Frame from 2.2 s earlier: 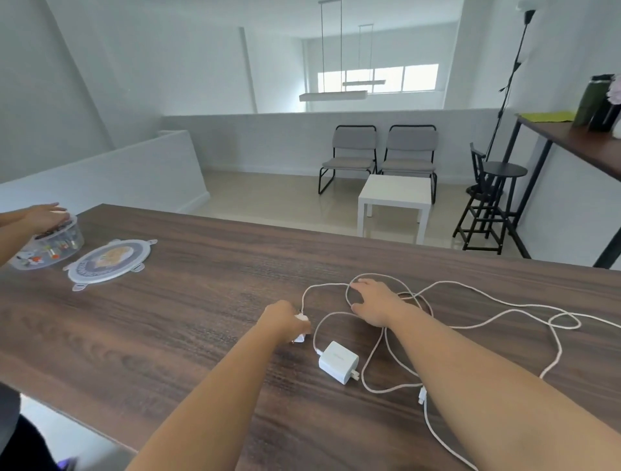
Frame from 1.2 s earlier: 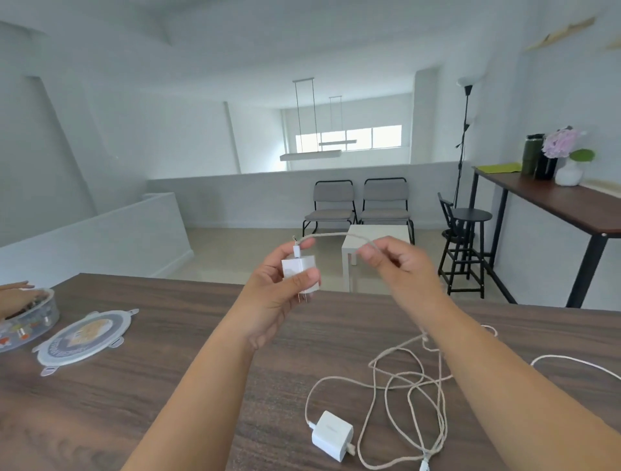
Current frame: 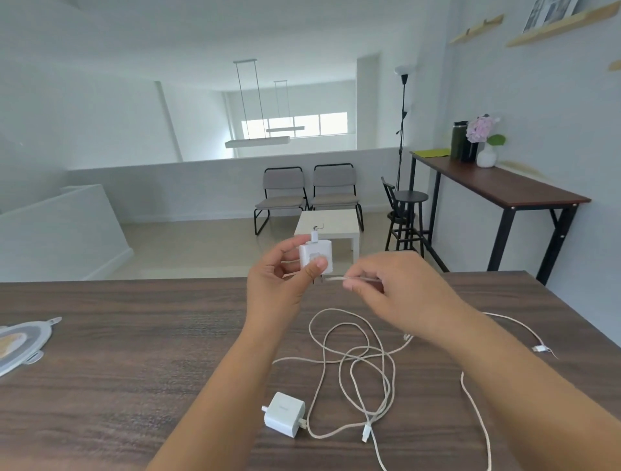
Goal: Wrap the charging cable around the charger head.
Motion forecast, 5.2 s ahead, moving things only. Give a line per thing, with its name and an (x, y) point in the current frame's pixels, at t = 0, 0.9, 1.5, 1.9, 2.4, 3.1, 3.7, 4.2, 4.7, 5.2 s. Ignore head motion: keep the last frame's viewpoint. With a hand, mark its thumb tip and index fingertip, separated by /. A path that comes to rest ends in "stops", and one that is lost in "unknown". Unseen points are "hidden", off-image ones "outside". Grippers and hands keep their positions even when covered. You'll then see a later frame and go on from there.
small white charger with cable: (316, 256) (318, 263) (311, 264) (316, 272) (337, 291) (325, 241) (329, 261) (323, 266) (328, 274) (343, 289)
left hand: (324, 261)/(312, 237) (320, 264)/(318, 245) (310, 267)/(300, 253) (316, 272)/(307, 256) (332, 295)/(331, 261) (321, 245)/(314, 225) (328, 263)/(320, 233) (325, 268)/(314, 247) (334, 275)/(318, 264) (343, 292)/(336, 273)
right hand: (342, 278)/(346, 285) (333, 289)/(324, 284) (338, 302)/(330, 308) (335, 305)/(335, 311) (346, 251)/(348, 249) (354, 290)/(338, 281) (360, 304)/(345, 303) (360, 312)/(352, 316) (353, 291)/(353, 301) (344, 264)/(353, 264)

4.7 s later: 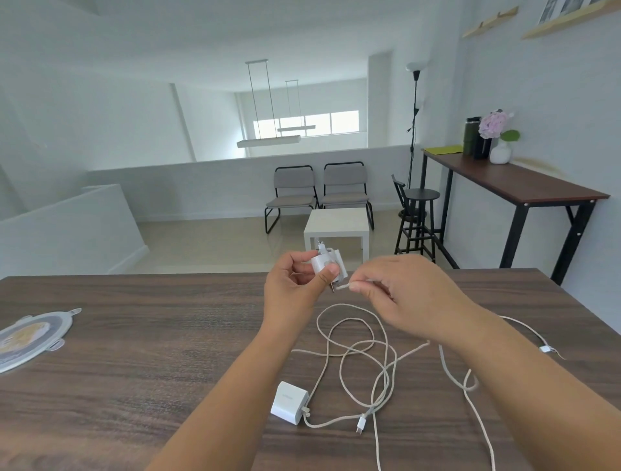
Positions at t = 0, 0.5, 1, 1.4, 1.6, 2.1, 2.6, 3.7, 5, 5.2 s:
small white charger with cable: (329, 265) (343, 280) (343, 281) (322, 261) (324, 265) (337, 279) (339, 297) (299, 257) (317, 274) (334, 283)
left hand: (335, 266)/(320, 256) (343, 283)/(337, 265) (341, 284)/(328, 252) (309, 256)/(312, 242) (314, 260)/(311, 251) (341, 283)/(344, 259) (349, 306)/(349, 279) (304, 254)/(300, 245) (324, 270)/(322, 260) (338, 285)/(341, 267)
right hand: (352, 281)/(352, 291) (344, 255)/(353, 256) (334, 253)/(330, 258) (349, 276)/(335, 259) (345, 293)/(347, 305) (349, 287)/(352, 290) (360, 300)/(365, 296) (361, 348)/(358, 347) (350, 267)/(352, 269) (356, 250)/(358, 253)

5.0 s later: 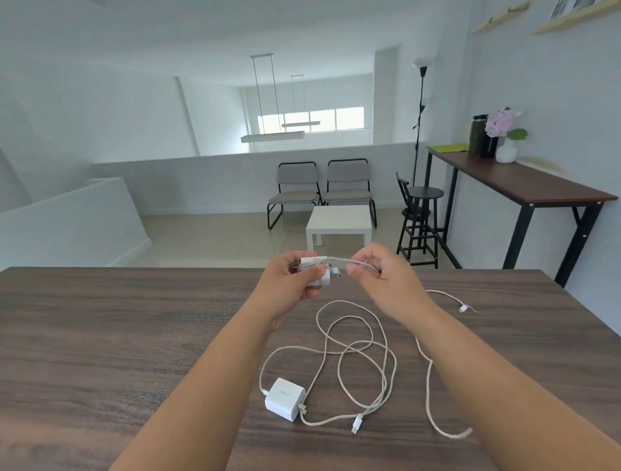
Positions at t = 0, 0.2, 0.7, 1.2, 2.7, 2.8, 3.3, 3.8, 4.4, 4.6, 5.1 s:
small white charger with cable: (315, 271) (332, 281) (337, 264) (339, 268) (340, 272) (339, 273) (344, 296) (353, 290) (326, 273) (333, 277) (360, 322)
left hand: (322, 268)/(321, 258) (336, 283)/(340, 264) (331, 265)/(338, 244) (337, 274)/(329, 255) (338, 280)/(328, 255) (340, 281)/(329, 256) (350, 310)/(350, 273) (353, 301)/(350, 268) (328, 281)/(314, 259) (338, 288)/(321, 266) (359, 340)/(363, 303)
right hand: (349, 265)/(351, 266) (355, 248)/(357, 250) (355, 259)/(348, 256) (350, 291)/(347, 301) (344, 304)/(345, 314) (349, 301)/(351, 312) (365, 279)/(370, 282) (365, 290)/(349, 278) (339, 316)/(343, 331) (355, 304)/(352, 315) (368, 284)/(371, 283)

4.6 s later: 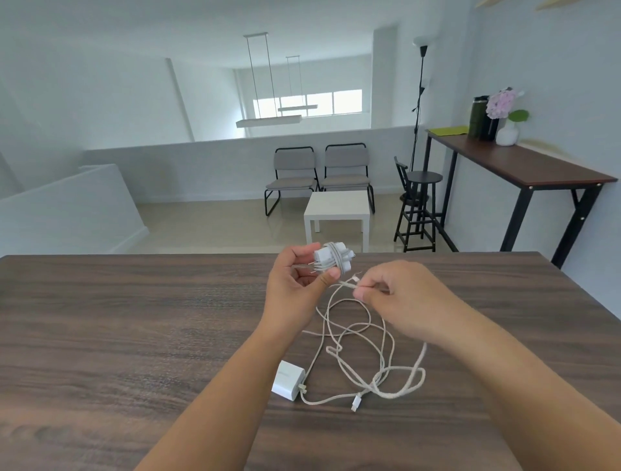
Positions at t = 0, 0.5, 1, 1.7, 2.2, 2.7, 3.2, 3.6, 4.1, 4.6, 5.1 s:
small white charger with cable: (333, 258) (360, 303) (330, 235) (328, 259) (347, 282) (351, 300) (349, 315) (345, 305) (332, 279) (319, 245) (308, 262)
left hand: (337, 270)/(321, 248) (359, 321)/(363, 284) (323, 240)/(321, 224) (337, 268)/(320, 247) (351, 303)/(348, 265) (348, 315)/(351, 282) (343, 314)/(355, 287) (338, 306)/(347, 278) (318, 283)/(331, 258) (311, 251)/(308, 238) (302, 266)/(296, 257)
right hand: (355, 285)/(353, 296) (369, 265)/(371, 263) (364, 276)/(347, 276) (348, 281)/(344, 287) (367, 269)/(368, 264) (366, 267)/(362, 278) (374, 266)/(369, 269) (371, 250)/(366, 249) (398, 253)/(402, 264) (348, 303)/(344, 307) (337, 313)/(342, 322)

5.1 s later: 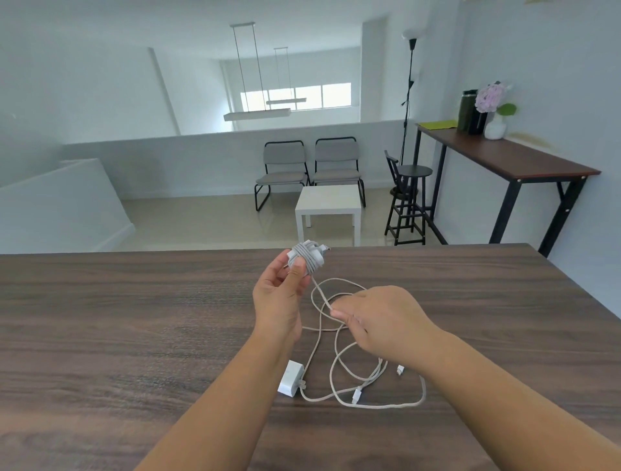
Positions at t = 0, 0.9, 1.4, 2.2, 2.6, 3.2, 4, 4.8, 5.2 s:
small white charger with cable: (307, 256) (314, 261) (328, 274) (339, 288) (331, 254) (332, 275) (329, 251) (348, 287) (356, 299)
left hand: (300, 261)/(294, 251) (307, 265)/(298, 254) (333, 284)/(331, 257) (332, 293)/(334, 266) (322, 254)/(322, 241) (330, 283)/(333, 252) (320, 257)/(319, 237) (338, 294)/(341, 266) (344, 299)/(354, 270)
right hand: (338, 308)/(343, 316) (337, 308)/(345, 321) (360, 264)/(361, 264) (348, 267)/(348, 271) (348, 263)/(333, 259) (346, 273)/(344, 273) (345, 285)/(339, 296) (353, 257)/(355, 274) (358, 261)/(381, 281)

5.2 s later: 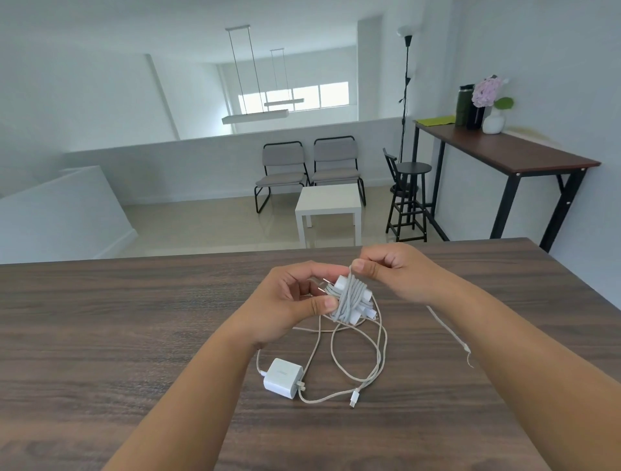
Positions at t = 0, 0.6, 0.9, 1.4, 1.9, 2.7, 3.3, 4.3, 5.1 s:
small white charger with cable: (350, 299) (345, 262) (331, 255) (352, 282) (357, 295) (333, 248) (330, 246) (332, 267) (335, 279)
left hand: (337, 300)/(346, 271) (337, 268)/(335, 243) (324, 263)/(317, 244) (349, 289)/(346, 264) (355, 302)/(351, 275) (320, 260)/(324, 246) (318, 253)/(323, 236) (337, 260)/(343, 241) (335, 270)/(344, 255)
right hand: (351, 262)/(375, 281) (341, 281)/(329, 298) (332, 304)/(348, 318) (356, 258)/(374, 272) (351, 265)/(368, 276) (362, 261)/(356, 256) (353, 271)/(350, 259) (354, 269)/(351, 263) (352, 286)/(350, 282)

